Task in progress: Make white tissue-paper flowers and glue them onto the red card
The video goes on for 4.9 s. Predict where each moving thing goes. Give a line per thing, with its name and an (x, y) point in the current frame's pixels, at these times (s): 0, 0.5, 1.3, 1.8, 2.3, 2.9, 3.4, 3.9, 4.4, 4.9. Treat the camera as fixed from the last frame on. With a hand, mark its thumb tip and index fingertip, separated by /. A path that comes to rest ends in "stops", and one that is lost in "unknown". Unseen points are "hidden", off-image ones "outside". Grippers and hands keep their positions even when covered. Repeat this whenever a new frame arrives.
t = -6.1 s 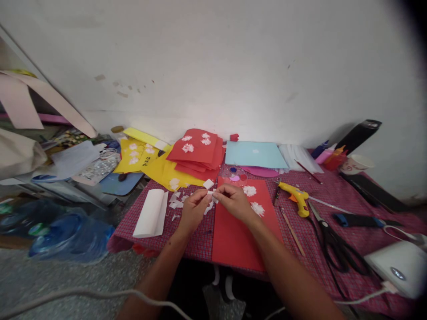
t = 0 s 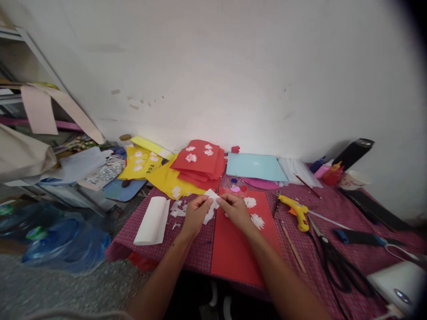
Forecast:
right hand: (218, 199)/(222, 207) (223, 199)/(218, 200) (214, 207)/(212, 205) (217, 202)/(215, 205) (217, 202)/(216, 205) (217, 202)/(217, 207) (217, 202)/(217, 208) (214, 203)/(218, 209) (216, 203)/(219, 209) (218, 203)/(221, 208)

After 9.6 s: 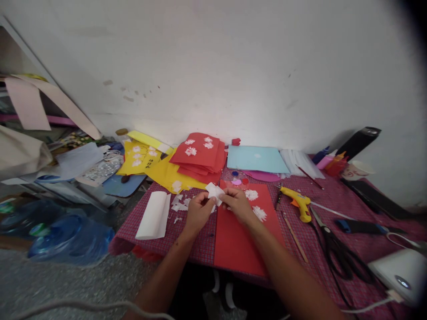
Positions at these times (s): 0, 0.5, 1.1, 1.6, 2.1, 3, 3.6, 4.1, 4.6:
thin white tissue-paper square: hidden hidden hidden hidden (209, 197) (211, 198) (211, 199) (191, 185) (195, 187)
left hand: (215, 199)/(215, 200) (211, 198)/(210, 202) (212, 197)/(211, 202) (210, 198)/(209, 203) (209, 201)/(208, 205) (209, 202)/(208, 207) (207, 202)/(208, 205) (192, 189)/(193, 196) (195, 189)/(196, 198)
right hand: (220, 196)/(222, 201) (221, 196)/(224, 200) (217, 197)/(220, 201) (220, 196)/(223, 200) (221, 195)/(225, 199) (224, 194)/(225, 198) (225, 190)/(227, 196) (216, 196)/(212, 193) (219, 198)/(215, 195)

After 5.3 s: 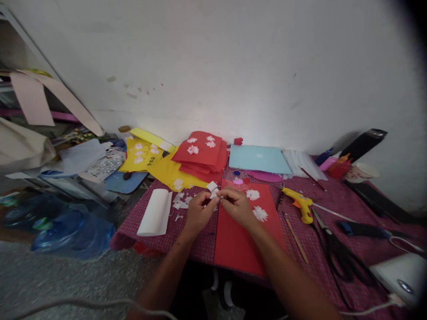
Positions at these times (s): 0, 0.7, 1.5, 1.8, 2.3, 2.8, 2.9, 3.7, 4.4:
left hand: (216, 199)/(214, 204) (213, 194)/(214, 205) (214, 197)/(213, 205) (214, 198)/(213, 206) (214, 198)/(212, 206) (217, 199)/(216, 205) (217, 199)/(217, 205) (213, 196)/(214, 195) (215, 198)/(212, 190)
right hand: (221, 199)/(215, 197) (219, 197)/(217, 201) (224, 192)/(223, 198) (225, 192)/(222, 194) (223, 194)/(221, 195) (222, 191)/(224, 198) (223, 190)/(225, 197) (219, 197)/(218, 196) (223, 193)/(221, 195)

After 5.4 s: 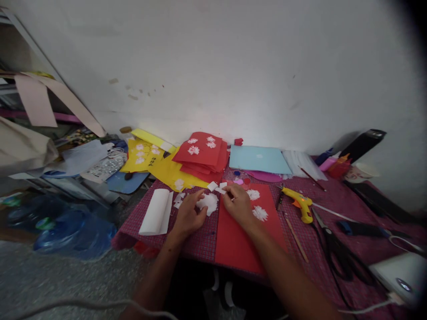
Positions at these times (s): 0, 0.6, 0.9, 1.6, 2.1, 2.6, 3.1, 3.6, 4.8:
small white tissue-paper piece: (221, 189) (215, 190) (216, 188) (215, 194) stops
left hand: (204, 207)/(205, 191) (198, 207)/(203, 194) (202, 197)/(203, 191) (213, 199)/(211, 191) (212, 200)/(210, 192) (210, 197)/(212, 198) (211, 197)/(209, 201) (210, 197)/(212, 202) (208, 196)/(208, 198)
right hand: (226, 193)/(222, 192) (220, 206)/(212, 195) (222, 194)/(218, 193) (216, 196)/(217, 193) (217, 195)/(218, 201) (217, 195)/(217, 199) (215, 200)/(214, 199) (217, 198)/(215, 197) (219, 191)/(218, 200)

